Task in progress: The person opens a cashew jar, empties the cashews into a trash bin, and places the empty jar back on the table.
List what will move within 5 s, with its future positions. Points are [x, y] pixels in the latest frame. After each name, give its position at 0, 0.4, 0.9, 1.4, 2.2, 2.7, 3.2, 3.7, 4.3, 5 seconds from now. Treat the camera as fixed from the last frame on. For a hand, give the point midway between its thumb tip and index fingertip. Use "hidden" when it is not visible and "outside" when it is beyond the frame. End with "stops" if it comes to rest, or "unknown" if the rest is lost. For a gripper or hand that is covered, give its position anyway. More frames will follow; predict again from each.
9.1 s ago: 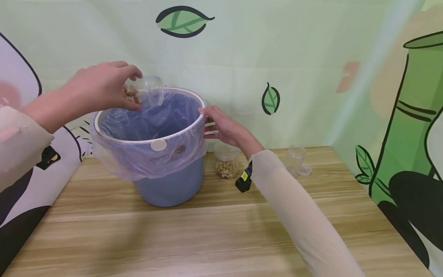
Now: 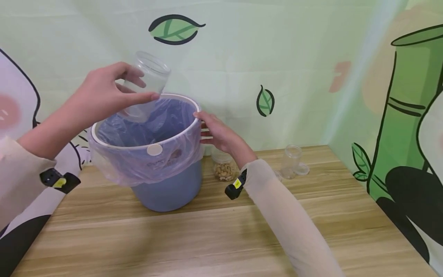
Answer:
clear plastic cashew jar: [145, 87] [146, 92] [157, 114] [166, 145] [172, 166] [197, 167] [225, 156] [242, 160] [250, 167] [254, 168]
left hand: [154, 91] [156, 99] [167, 120] [179, 143] [195, 164] [212, 164] [235, 156] [247, 159] [251, 161] [253, 163]
right hand: [195, 119] [194, 121] [194, 121] [195, 118] [217, 132] [236, 146] [253, 154] [264, 161] [268, 167] [269, 170]

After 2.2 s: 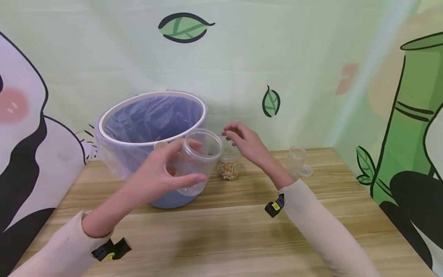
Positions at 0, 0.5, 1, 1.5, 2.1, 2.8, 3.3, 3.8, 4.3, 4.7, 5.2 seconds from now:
clear plastic cashew jar: [196, 162] [216, 163] [238, 155] [251, 159] [257, 167] [260, 168] [260, 168] [259, 172] stops
left hand: [203, 162] [219, 163] [241, 155] [252, 159] [256, 161] [257, 164] [256, 166] [242, 173] [221, 170] [221, 165] [224, 158]
right hand: [223, 131] [241, 145] [257, 154] [268, 161] [272, 167] [273, 170] [273, 172] [273, 171] [260, 169] [240, 161] [224, 152]

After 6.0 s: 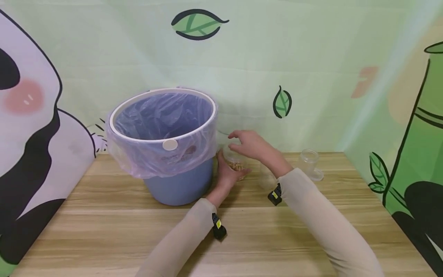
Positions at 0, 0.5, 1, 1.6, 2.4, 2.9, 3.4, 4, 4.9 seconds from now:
clear plastic cashew jar: [234, 160] [234, 160] [235, 160] [238, 164] [239, 174] [238, 184] [239, 188] stops
left hand: [233, 156] [233, 156] [235, 157] [234, 160] [237, 168] [238, 180] [240, 186] [241, 189] [239, 185]
right hand: [227, 142] [226, 139] [227, 140] [225, 152] [226, 163] [228, 176] [222, 170] [226, 177] [222, 178]

